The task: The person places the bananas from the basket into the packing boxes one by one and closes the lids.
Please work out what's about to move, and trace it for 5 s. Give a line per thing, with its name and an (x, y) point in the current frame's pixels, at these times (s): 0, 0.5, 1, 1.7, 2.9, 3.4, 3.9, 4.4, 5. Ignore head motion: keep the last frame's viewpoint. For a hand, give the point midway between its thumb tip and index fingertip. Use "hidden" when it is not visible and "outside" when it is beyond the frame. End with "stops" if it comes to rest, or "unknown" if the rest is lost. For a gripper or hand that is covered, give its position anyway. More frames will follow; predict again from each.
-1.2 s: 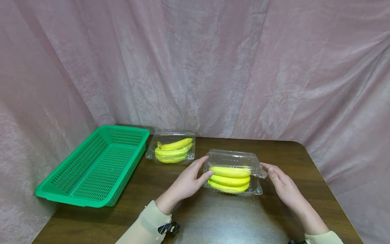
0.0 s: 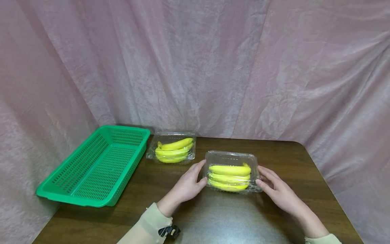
left hand: (204, 168) (203, 170) (203, 174) (201, 182) stops
right hand: (255, 173) (255, 174) (256, 176) (255, 186) stops

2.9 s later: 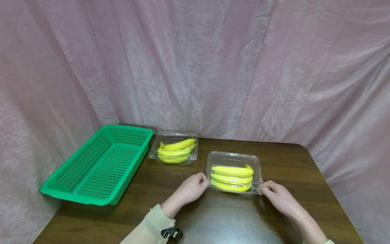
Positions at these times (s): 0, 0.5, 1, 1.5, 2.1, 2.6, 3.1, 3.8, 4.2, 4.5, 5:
left hand: (203, 183) (203, 183) (202, 184) (202, 183) (204, 184) (202, 184) (202, 183) (206, 176) (206, 175) (205, 175) (204, 170)

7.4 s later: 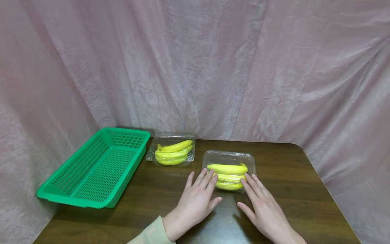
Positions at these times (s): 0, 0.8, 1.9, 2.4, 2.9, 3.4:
clear plastic clamshell box of bananas: (229, 171) (226, 166) (222, 157) (221, 154) (221, 152) hidden
left hand: (217, 186) (216, 180) (213, 168) (212, 164) (211, 162) unknown
right hand: (238, 191) (235, 183) (231, 170) (230, 166) (229, 164) unknown

